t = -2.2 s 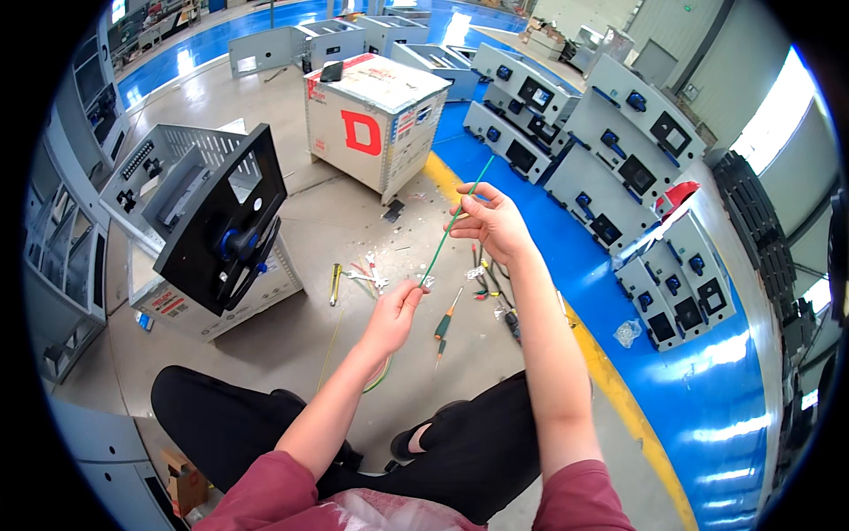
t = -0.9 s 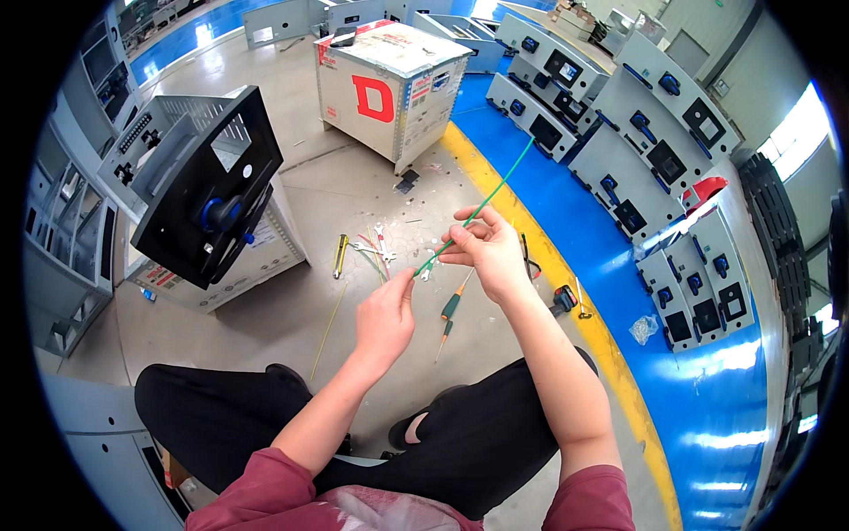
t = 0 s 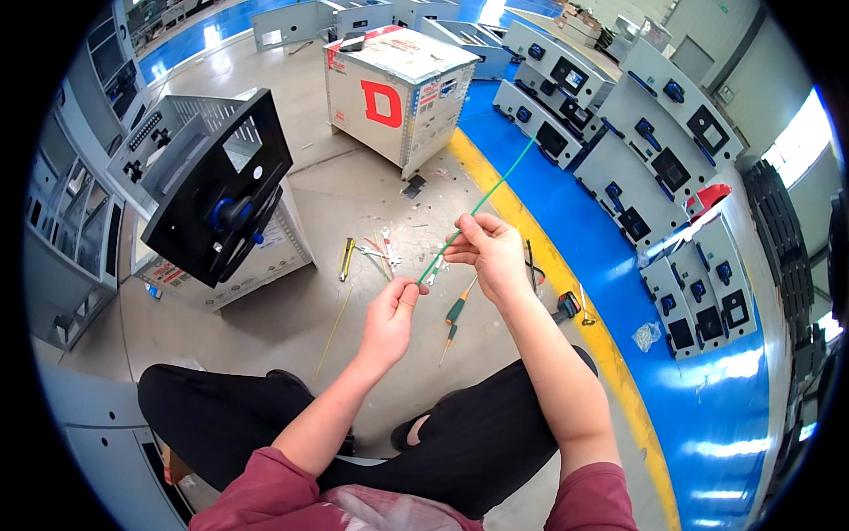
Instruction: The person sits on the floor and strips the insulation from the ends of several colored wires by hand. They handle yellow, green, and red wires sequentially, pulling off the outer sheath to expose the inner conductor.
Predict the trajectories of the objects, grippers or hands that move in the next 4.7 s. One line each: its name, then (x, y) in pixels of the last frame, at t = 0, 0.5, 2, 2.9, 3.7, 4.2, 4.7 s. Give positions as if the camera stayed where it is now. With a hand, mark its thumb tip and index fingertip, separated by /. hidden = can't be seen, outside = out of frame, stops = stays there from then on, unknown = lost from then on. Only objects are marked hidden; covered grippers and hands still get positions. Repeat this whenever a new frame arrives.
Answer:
green wire: (466, 222) (461, 218) (473, 229) (486, 224) (482, 240) (480, 235) (485, 232)
left hand: (415, 287)/(424, 291) (410, 284)/(423, 306) (415, 289)/(401, 320) (409, 289)/(395, 325) (415, 293)/(400, 315) (410, 293)/(391, 311) (411, 292)/(395, 310)
right hand: (466, 215)/(457, 226) (449, 229)/(445, 233) (480, 215)/(462, 218) (496, 211)/(486, 208) (526, 200)/(504, 211) (497, 210)/(494, 202) (524, 196)/(524, 183)

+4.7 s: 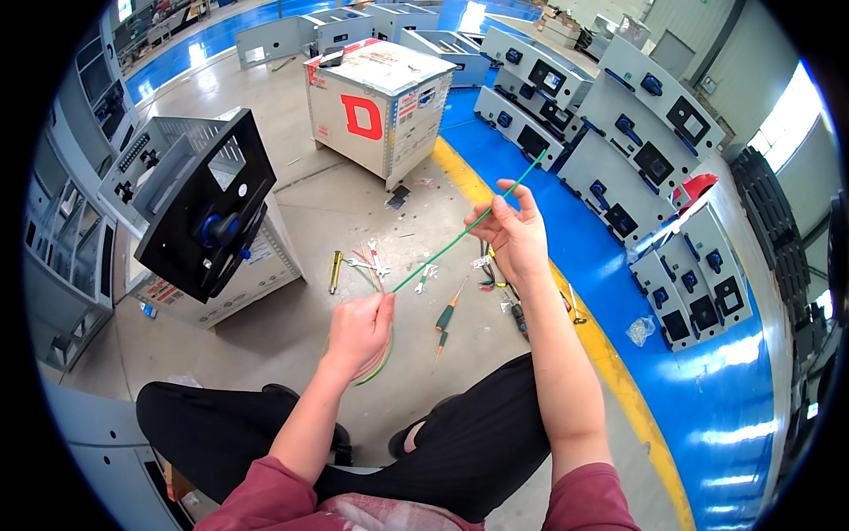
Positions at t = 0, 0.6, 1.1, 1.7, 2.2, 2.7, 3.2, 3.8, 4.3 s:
green wire: (462, 236) (474, 245) (478, 252) (473, 255) (474, 250) (467, 240) (459, 236) stops
right hand: (499, 199)/(499, 186) (548, 188)/(550, 175) (580, 187)/(570, 179) (577, 189)/(563, 188) (546, 187)/(533, 188) (507, 199)/(499, 199) (488, 206)/(479, 210) (476, 215)/(468, 215) (484, 210)/(478, 206)

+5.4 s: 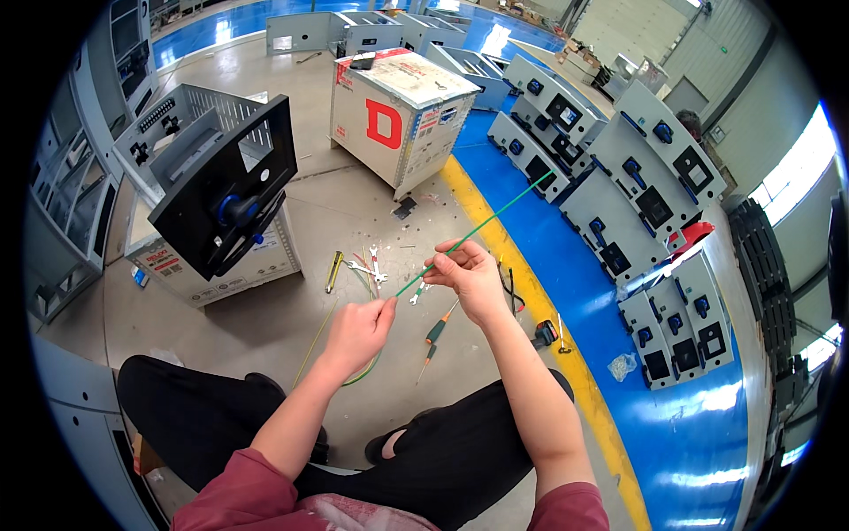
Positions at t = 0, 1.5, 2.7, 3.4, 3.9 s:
green wire: (460, 242) (476, 242) (319, 328) stops
red wire: hidden hidden (372, 341) (371, 327) (390, 301)
left hand: (394, 304)/(381, 322) (395, 303)/(375, 333) (310, 370)/(304, 371) (353, 378)/(351, 377) (391, 340)/(384, 348)
right hand: (440, 255)/(436, 247) (471, 244)/(464, 240) (431, 272)/(435, 270) (432, 277)/(439, 277) (431, 294)/(440, 301)

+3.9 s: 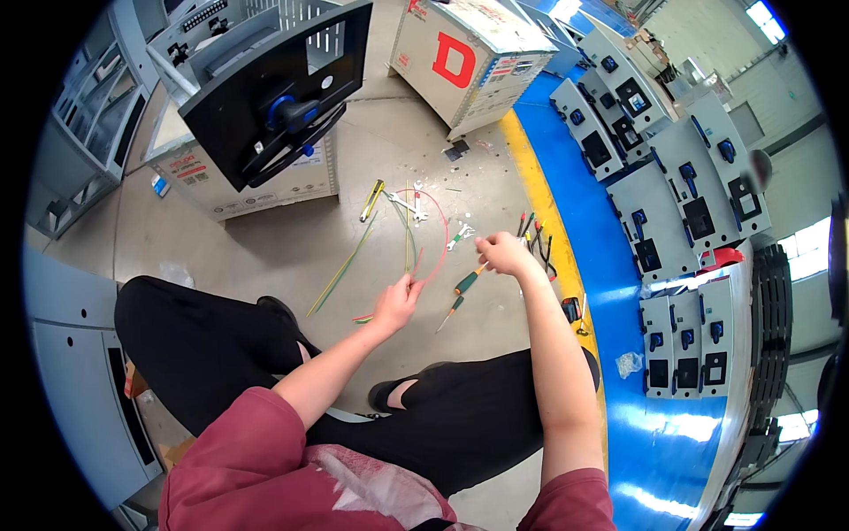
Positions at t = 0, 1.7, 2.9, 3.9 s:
red wire: (444, 244) (502, 271) (465, 265) (458, 276)
left hand: (423, 284)/(413, 291) (354, 350)/(341, 363) (349, 359)/(333, 371) (434, 282)/(435, 299)
right hand: (476, 244)/(483, 253) (575, 188)/(567, 181) (544, 177)/(534, 179) (503, 199)/(470, 221)

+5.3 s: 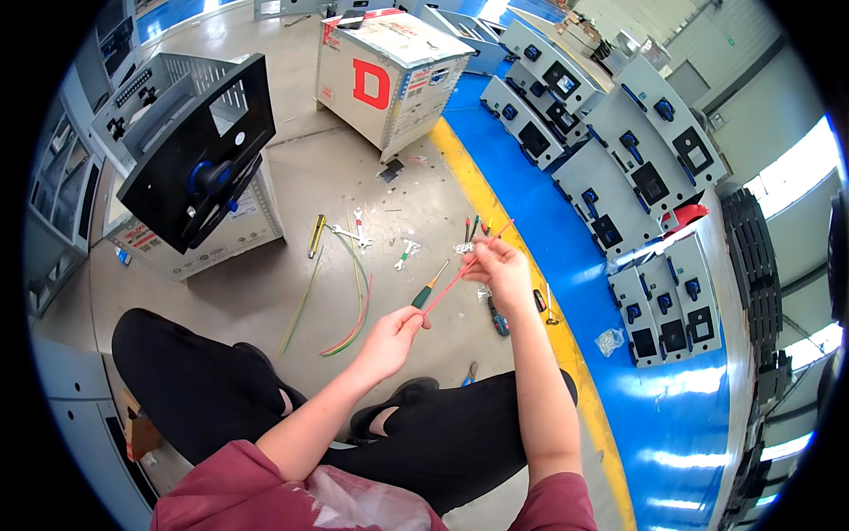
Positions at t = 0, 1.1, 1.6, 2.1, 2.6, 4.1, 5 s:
red wire: (439, 297) (473, 273) (489, 269) (497, 271) (494, 263) (471, 262) (428, 315)
left hand: (421, 318)/(427, 329) (405, 321)/(405, 330) (406, 328)/(404, 335) (408, 332)/(404, 332) (403, 329)/(399, 329) (384, 338)/(378, 343) (321, 391)/(313, 393)
right hand: (479, 244)/(472, 242) (499, 249)/(493, 250) (516, 244)/(511, 246) (530, 244)/(522, 243) (510, 245)/(506, 244) (488, 244)/(491, 236) (538, 231)/(532, 228)

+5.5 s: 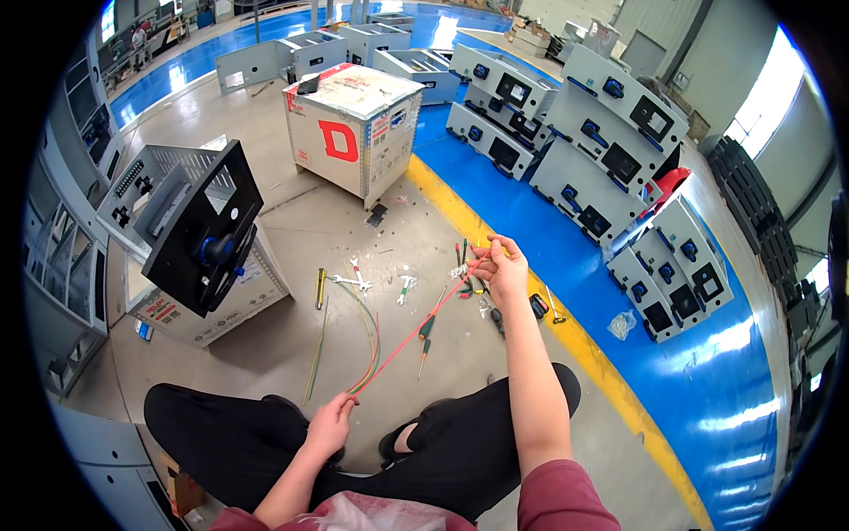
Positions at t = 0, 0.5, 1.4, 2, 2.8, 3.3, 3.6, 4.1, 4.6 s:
red wire: (419, 328) (421, 337) (418, 329) (424, 321) (369, 310) (393, 318) (381, 323) (377, 302) (375, 315)
left hand: (352, 404)/(354, 406) (354, 406)/(358, 407) (344, 409)/(347, 407) (342, 408)/(346, 406) (324, 396)/(329, 391) (337, 406)/(335, 421) (333, 405)/(329, 424) (336, 407)/(337, 419) (342, 417)/(338, 422)
right hand: (496, 240)/(489, 239) (511, 244)/(504, 243) (485, 255)/(480, 253) (455, 276)/(450, 274) (354, 333)/(355, 328) (372, 347)/(371, 341) (356, 360)/(358, 351) (353, 370)/(350, 365) (368, 343)/(366, 332)

